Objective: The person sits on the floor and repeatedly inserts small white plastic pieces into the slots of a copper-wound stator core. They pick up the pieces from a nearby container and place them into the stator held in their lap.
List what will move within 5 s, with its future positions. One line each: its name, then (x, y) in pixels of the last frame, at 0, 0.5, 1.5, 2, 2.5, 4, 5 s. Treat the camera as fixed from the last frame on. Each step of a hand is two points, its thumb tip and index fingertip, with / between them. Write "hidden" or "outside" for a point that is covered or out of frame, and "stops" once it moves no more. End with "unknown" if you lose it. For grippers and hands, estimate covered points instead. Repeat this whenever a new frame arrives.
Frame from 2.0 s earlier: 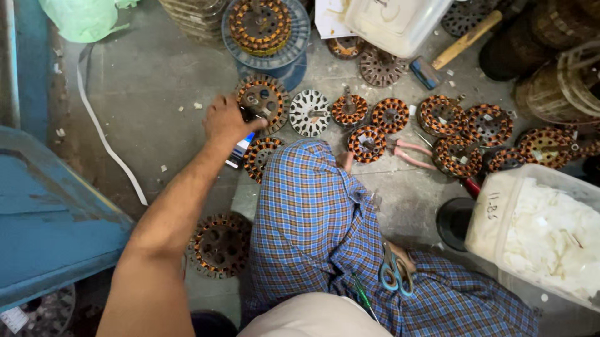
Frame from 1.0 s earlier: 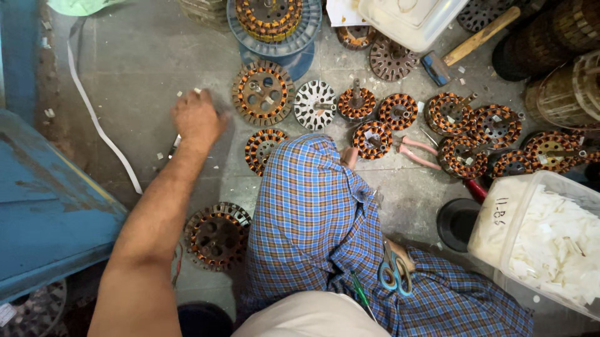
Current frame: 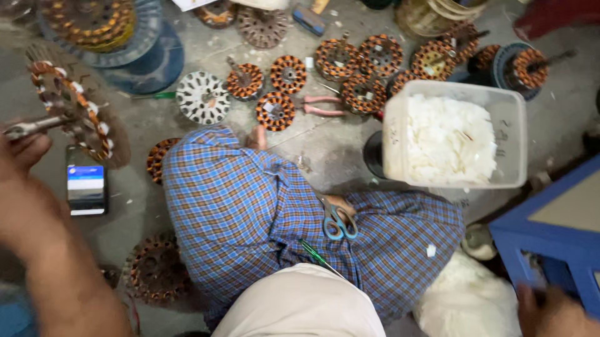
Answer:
copper-wound stator with shaft: (73, 110) (348, 154) (334, 160) (340, 169) (343, 168) (336, 167) (336, 171)
left hand: (4, 128)/(9, 122) (314, 132)/(311, 130) (311, 153)/(311, 156) (321, 173)/(319, 159) (340, 200)/(342, 196) (326, 187)/(318, 172) (329, 185)/(317, 166)
right hand: (517, 275)/(534, 281) (432, 162)/(443, 141) (446, 153)/(453, 138) (468, 156)/(475, 151) (351, 199)/(353, 191) (330, 179)/(331, 168) (433, 162)/(439, 156)

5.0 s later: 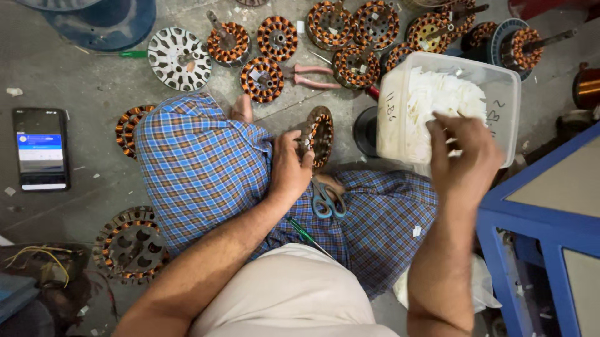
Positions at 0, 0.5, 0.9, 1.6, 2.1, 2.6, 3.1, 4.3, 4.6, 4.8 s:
small white plastic piece: hidden hidden hidden (320, 151) (317, 164) (313, 154) (310, 146) hidden hidden hidden
left hand: (311, 154)/(298, 133) (312, 141)/(304, 131) (311, 147)/(305, 139) (316, 154)/(316, 150) (316, 163)/(311, 163) (305, 153)/(298, 140) (306, 154)/(302, 144) (315, 131)/(311, 126) (309, 140)/(303, 132) (308, 139)/(302, 132)
right hand: (425, 129)/(432, 121) (431, 128)/(436, 118) (446, 131)/(456, 115) (326, 154)/(325, 149) (322, 170)/(319, 159) (313, 150)/(315, 141) (314, 150)/(316, 139) (423, 136)/(430, 124) (434, 124)/(445, 112) (411, 145)/(416, 142)

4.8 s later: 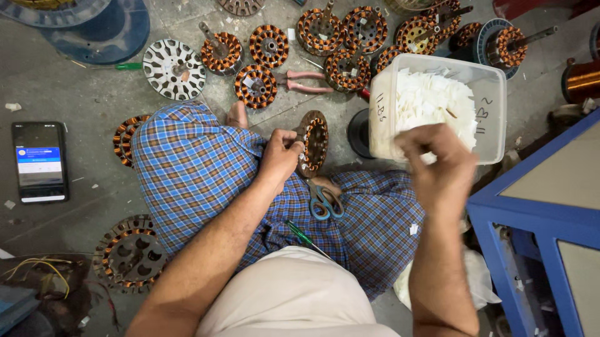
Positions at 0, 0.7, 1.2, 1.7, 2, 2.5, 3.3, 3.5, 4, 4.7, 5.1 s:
small white plastic piece: hidden hidden hidden hidden hidden hidden hidden hidden (427, 108) (321, 164) (319, 165)
left hand: (301, 141)/(294, 134) (311, 161)/(312, 157) (307, 161)/(302, 162) (299, 155)/(293, 141) (300, 156)/(292, 143) (300, 155)/(293, 145) (305, 131)/(303, 124) (305, 136)/(300, 128) (303, 141)/(300, 133) (312, 163)/(316, 161) (314, 167)/(315, 163)
right hand: (398, 143)/(403, 140) (320, 164)/(321, 157) (313, 173)/(311, 160) (306, 151)/(308, 143) (305, 149)/(306, 137) (306, 148)/(306, 140) (413, 129)/(422, 114) (417, 124)/(425, 112) (431, 119)/(435, 107) (322, 169)/(324, 154) (325, 168)/(325, 164)

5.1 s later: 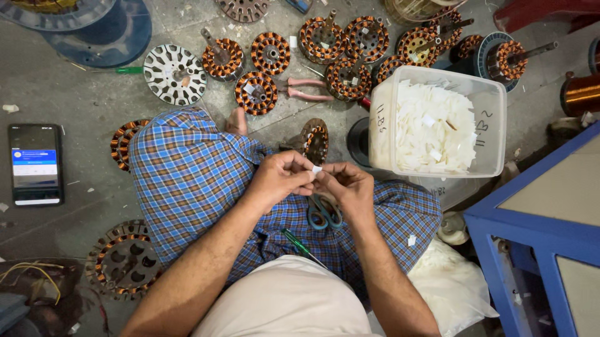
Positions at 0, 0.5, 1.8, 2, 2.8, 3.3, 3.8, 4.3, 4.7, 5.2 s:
left hand: (312, 173)/(313, 169) (308, 171)/(305, 171) (298, 155)/(293, 148) (298, 153)/(294, 145) (305, 141)/(302, 135) (303, 142)/(300, 145) (310, 169)/(311, 167) (309, 173)/(305, 172) (297, 159)/(293, 147) (296, 159)/(291, 147)
right hand: (322, 174)/(322, 170) (314, 184)/(315, 170) (306, 151)/(307, 143) (314, 159)/(314, 146) (414, 134)/(419, 128) (389, 152)/(392, 152) (320, 173)/(321, 163) (314, 182)/(313, 171) (309, 165)/(311, 155) (303, 155)/(304, 146)

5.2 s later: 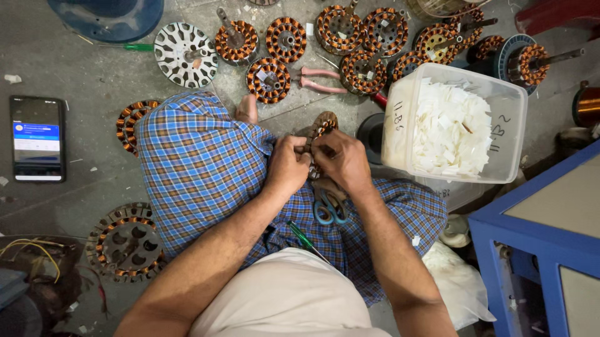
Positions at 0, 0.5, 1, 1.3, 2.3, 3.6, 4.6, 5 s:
left hand: (306, 155)/(302, 143) (308, 154)/(303, 146) (313, 130)/(309, 129) (320, 131)/(315, 127) (305, 132)/(302, 133) (322, 175)/(321, 173) (308, 154)/(302, 147) (308, 154)/(306, 151)
right hand: (316, 152)/(317, 143) (317, 150)/(319, 143) (417, 148)/(426, 142) (422, 143)/(431, 130) (448, 134)/(456, 133) (328, 178)/(328, 174) (312, 153)/(313, 140) (316, 153)/(316, 146)

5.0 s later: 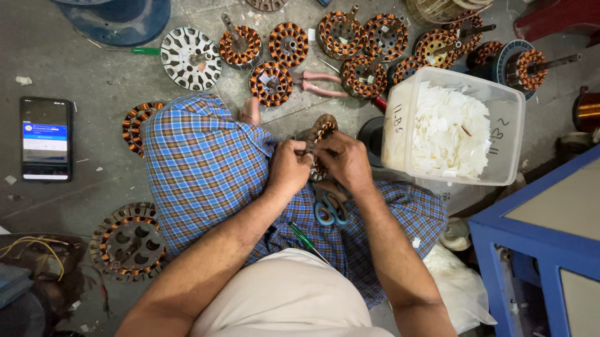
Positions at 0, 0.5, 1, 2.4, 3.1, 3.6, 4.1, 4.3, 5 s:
small white plastic piece: hidden hidden hidden (337, 166) (325, 173) (314, 153) (312, 149) (311, 147) hidden
left hand: (310, 155)/(308, 151) (312, 139)/(309, 138) (312, 146)/(306, 138) (331, 170)/(333, 164) (323, 171)/(320, 172) (308, 156)/(305, 149) (306, 154)/(301, 146) (306, 153)/(302, 149) (305, 145)/(302, 138)
right hand: (318, 153)/(318, 146) (408, 154)/(412, 143) (424, 138)/(436, 123) (340, 171)/(352, 133) (326, 173)/(329, 173) (319, 160)/(321, 152) (313, 153)/(314, 141) (316, 154)/(318, 143) (348, 166)/(349, 157)

